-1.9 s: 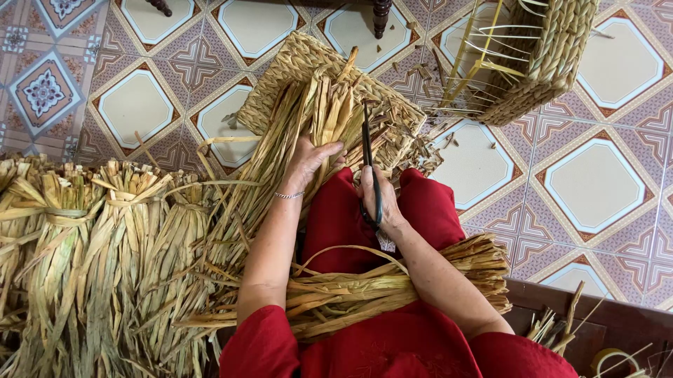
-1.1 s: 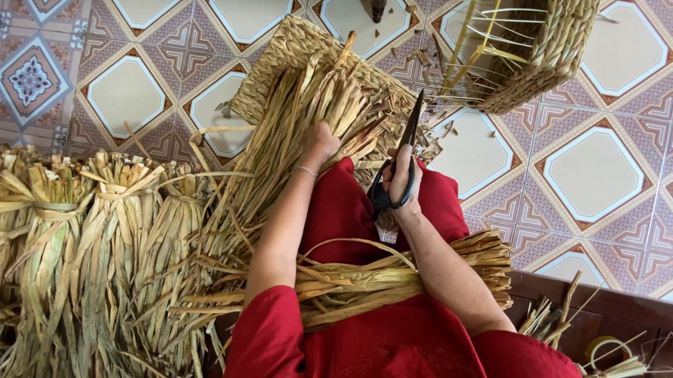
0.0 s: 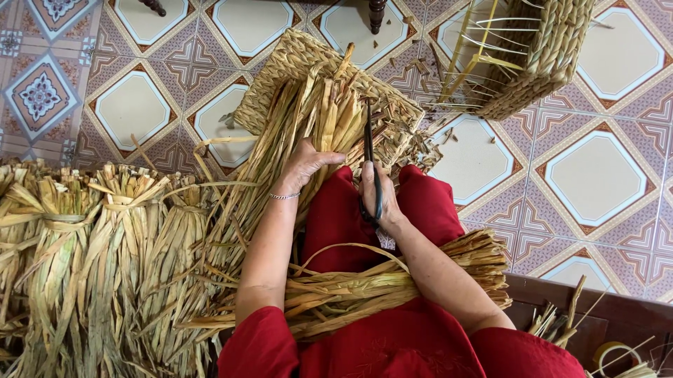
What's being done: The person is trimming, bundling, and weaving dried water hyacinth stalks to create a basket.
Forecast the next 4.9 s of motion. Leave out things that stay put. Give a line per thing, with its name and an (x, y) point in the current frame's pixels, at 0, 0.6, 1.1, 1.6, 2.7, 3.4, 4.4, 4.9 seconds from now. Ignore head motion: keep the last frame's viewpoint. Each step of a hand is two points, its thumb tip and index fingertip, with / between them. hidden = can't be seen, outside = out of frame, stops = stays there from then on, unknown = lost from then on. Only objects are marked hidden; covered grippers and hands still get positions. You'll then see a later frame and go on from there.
large black scissors: (370, 166) (402, 155) (399, 155) (375, 164) (370, 159) (369, 162) (397, 155) (376, 156)
bunch of dried hyacinth stalks: (324, 134) (332, 123) (330, 129) (320, 137) (323, 135) (323, 136) (317, 123) (302, 132)
left hand: (343, 158)/(343, 141) (336, 151)/(331, 147) (335, 150)/(334, 143) (342, 160)/(335, 135) (344, 158)/(341, 142) (341, 156)/(344, 139) (319, 135)/(318, 137) (326, 148)/(319, 138)
right hand: (368, 162)/(364, 177) (410, 149)/(388, 155) (402, 149)/(386, 157) (370, 160)/(369, 164) (365, 163)/(365, 161) (362, 162)/(364, 165) (402, 145)/(385, 153) (375, 153)/(372, 151)

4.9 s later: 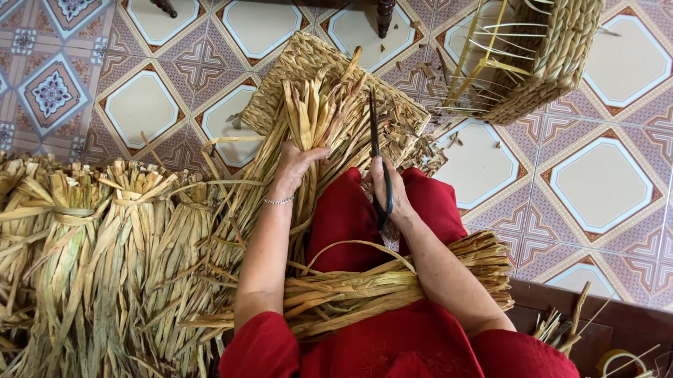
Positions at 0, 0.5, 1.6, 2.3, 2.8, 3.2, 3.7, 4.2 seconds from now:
bunch of dried hyacinth stalks: (305, 134) (314, 140) (291, 118) (283, 118) (302, 141) (314, 140) (305, 132) (307, 114)
left hand: (328, 151)/(322, 142) (336, 163)/(332, 142) (300, 137)/(296, 129) (292, 134)/(290, 131) (324, 163)/(320, 149) (341, 157)/(339, 139) (332, 150)/(330, 140) (318, 138)/(313, 131)
right hand: (376, 157)/(374, 155) (379, 158)/(378, 160) (375, 157)/(372, 171) (374, 157)/(371, 172) (388, 155)/(382, 146) (373, 162)/(375, 154) (383, 153)/(378, 161) (378, 153)/(373, 162)

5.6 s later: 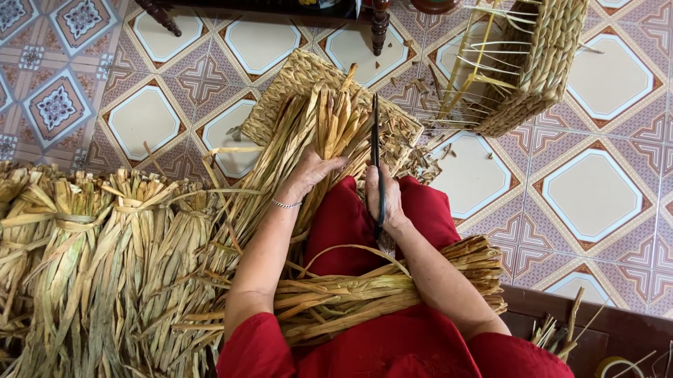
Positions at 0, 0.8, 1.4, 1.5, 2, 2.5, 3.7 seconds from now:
large black scissors: (376, 166) (379, 166) (330, 196) (326, 215) (320, 230) (341, 194) (416, 150)
bunch of dried hyacinth stalks: (329, 142) (320, 139) hidden hidden hidden (168, 124) hidden
left hand: (346, 159)/(346, 143) (338, 159)/(333, 151) unknown
right hand: (371, 166)/(370, 162) (377, 164)/(366, 170) (323, 213)/(328, 182) (317, 230)/(313, 192) (321, 247)/(308, 217) (334, 207)/(337, 189) (449, 147)/(398, 138)

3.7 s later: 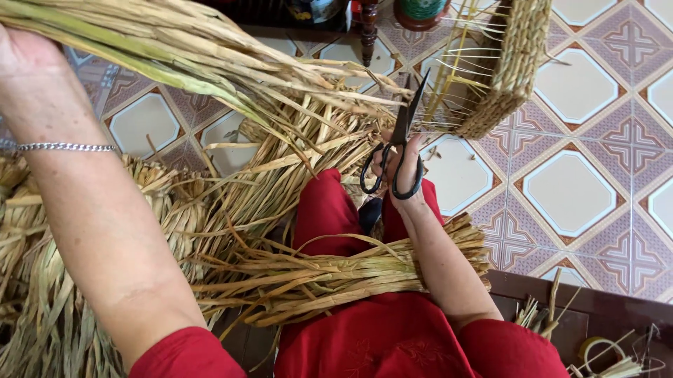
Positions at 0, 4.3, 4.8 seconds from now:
large black scissors: (397, 142) (394, 143) (521, 182)
right hand: (424, 135)/(382, 134) (383, 153)/(401, 146) (500, 184)/(517, 188)

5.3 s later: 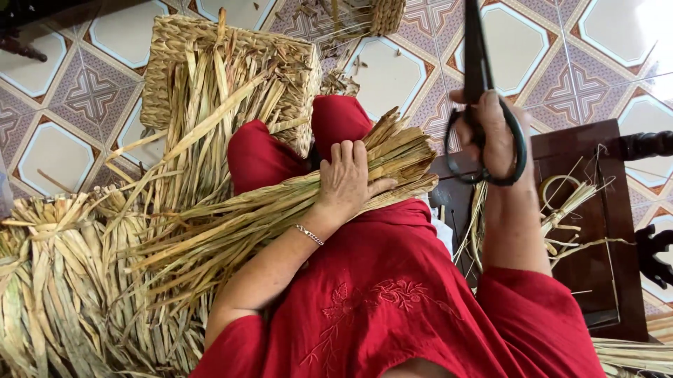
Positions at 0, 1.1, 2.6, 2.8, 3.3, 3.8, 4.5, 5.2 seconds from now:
large black scissors: (481, 105) (321, 96) (304, 110) (306, 112) (319, 107) (326, 109) (314, 117) (332, 104)
bunch of dried hyacinth stalks: (316, 194) (314, 219) hidden hidden hidden hidden hidden hidden
small bunch of dried hyacinth stalks: hidden hidden (271, 118) (273, 116) (210, 97) (239, 86) (277, 109) (284, 134)
left hand: (395, 186)/(360, 148) (343, 223)/(322, 189) (272, 93)/(281, 94) (275, 92)/(285, 94) (220, 85)/(217, 93) (247, 92)/(246, 97) (289, 102)/(290, 102) (291, 143)/(283, 139)
right hand: (484, 95)/(456, 100) (337, 77)/(303, 92) (302, 112)/(299, 123) (301, 114)/(301, 125) (320, 96)/(308, 116) (326, 100)/(318, 117) (312, 117)/(313, 131) (338, 93)/(323, 109)

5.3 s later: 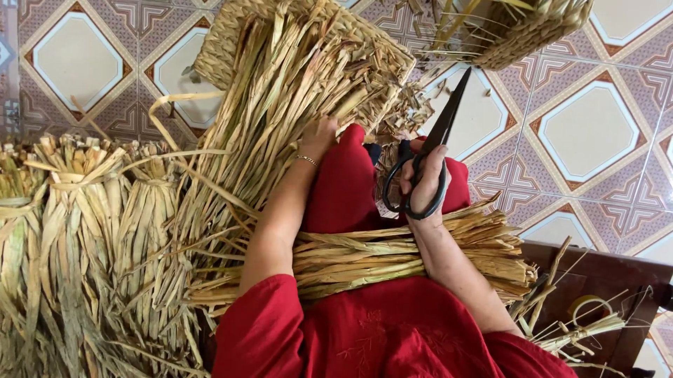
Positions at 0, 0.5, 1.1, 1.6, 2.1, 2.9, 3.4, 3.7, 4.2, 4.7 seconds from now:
large black scissors: (429, 149) (396, 152) (370, 157) (399, 160) (397, 161) (399, 163) (439, 157) (433, 156) (428, 155) (444, 156)
small bunch of dried hyacinth stalks: (336, 116) (295, 105) (318, 103) (344, 134) (337, 152) (337, 146) (349, 181) (354, 175) (364, 151) (316, 98)
left hand: (333, 129)/(332, 125) (311, 101)/(300, 90) (341, 112)/(332, 101) (347, 155)/(347, 143) (337, 172)/(340, 153) (337, 164)/(338, 153) (342, 199)/(348, 182) (361, 174)/(364, 160) (376, 156)/(380, 147) (330, 109)/(323, 110)
right hand: (445, 147)/(411, 145) (403, 147)/(382, 151) (366, 170)/(366, 153) (400, 167)/(387, 151) (390, 170)/(396, 149) (400, 173)/(385, 153) (404, 164)/(404, 155) (393, 167)/(406, 149) (385, 170)/(407, 141) (418, 157)/(433, 137)

